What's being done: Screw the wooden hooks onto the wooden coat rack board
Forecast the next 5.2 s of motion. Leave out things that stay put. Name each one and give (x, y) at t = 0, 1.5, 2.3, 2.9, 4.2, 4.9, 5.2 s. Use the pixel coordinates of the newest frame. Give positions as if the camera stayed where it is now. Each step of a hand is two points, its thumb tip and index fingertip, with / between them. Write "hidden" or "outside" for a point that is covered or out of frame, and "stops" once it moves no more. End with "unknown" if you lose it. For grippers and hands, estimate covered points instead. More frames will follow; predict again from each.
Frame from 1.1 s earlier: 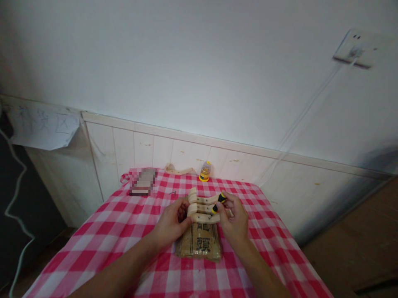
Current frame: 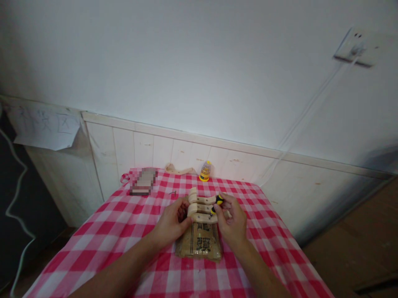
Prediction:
yellow and black screwdriver: (216, 205) (222, 204) (246, 208) (222, 225) (227, 220) (247, 195) (238, 199)
cardboard rack board with three wooden hooks: (199, 232) (198, 231) (194, 223) (192, 215) (195, 218) stops
left hand: (195, 216)/(190, 211) (194, 216)/(190, 211) (190, 199)/(189, 200) (188, 197)/(186, 197) (195, 214)/(191, 195) stops
right hand: (218, 203)/(218, 195) (223, 200)/(227, 193) (239, 190)/(244, 190) (212, 207)/(211, 193) (223, 203)/(222, 201) (238, 192)/(238, 185) (238, 198)/(243, 188)

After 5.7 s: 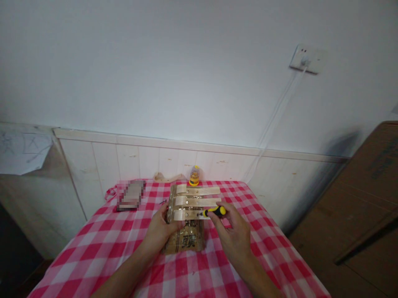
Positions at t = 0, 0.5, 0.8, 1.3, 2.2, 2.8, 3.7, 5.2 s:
yellow and black screwdriver: (213, 212) (211, 213) (209, 213) (201, 210) (240, 213) (207, 230) (221, 203) (217, 202)
cardboard rack board with three wooden hooks: (185, 223) (185, 223) (185, 222) (186, 222) (184, 221) (181, 220) (190, 230) (190, 229)
left hand: (187, 221)/(180, 201) (186, 220)/(180, 201) (186, 220)/(180, 202) (188, 219)/(180, 201) (181, 212)/(182, 204) (178, 210)/(185, 206) (190, 220)/(175, 195) (189, 220)/(175, 194)
right hand: (212, 211)/(215, 203) (211, 213)/(209, 205) (213, 214)/(207, 209) (203, 211)/(201, 201) (241, 200)/(243, 191) (205, 213)/(202, 203) (224, 202)/(224, 192) (215, 197)/(221, 196)

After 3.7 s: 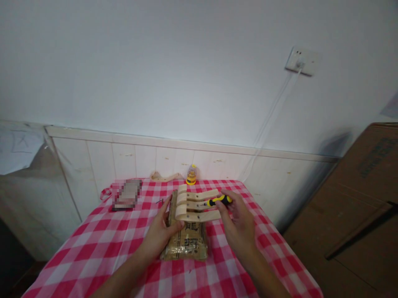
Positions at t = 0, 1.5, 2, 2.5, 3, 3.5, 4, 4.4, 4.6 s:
yellow and black screwdriver: (217, 201) (213, 200) (222, 215) (215, 221) (216, 220) (227, 212) (229, 211) (225, 214) (225, 215)
cardboard rack board with three wooden hooks: (187, 228) (186, 228) (178, 216) (177, 216) (177, 216) (185, 224) (185, 227) (187, 230) (187, 231)
left hand: (186, 219)/(172, 194) (186, 218)/(172, 193) (174, 208)/(176, 201) unknown
right hand: (221, 200)/(221, 191) (212, 195)/(218, 195) (225, 202)/(226, 196) (215, 209)/(214, 204) (216, 209)/(215, 204) (222, 207)/(226, 209) (228, 211)/(232, 215) (227, 217)/(226, 219) (225, 216)/(225, 218)

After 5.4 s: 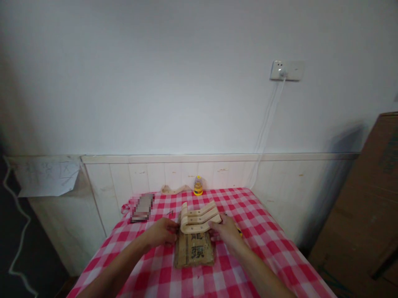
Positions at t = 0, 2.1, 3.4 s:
cardboard rack board with three wooden hooks: (195, 239) (200, 246) (200, 246)
single curved wooden hook: (176, 191) (178, 183) (211, 257)
left hand: (176, 241)/(183, 240) (179, 185)/(179, 186) (183, 270)/(186, 252)
right hand: (209, 222)/(209, 219) (220, 247)/(220, 238) (228, 244)/(227, 253)

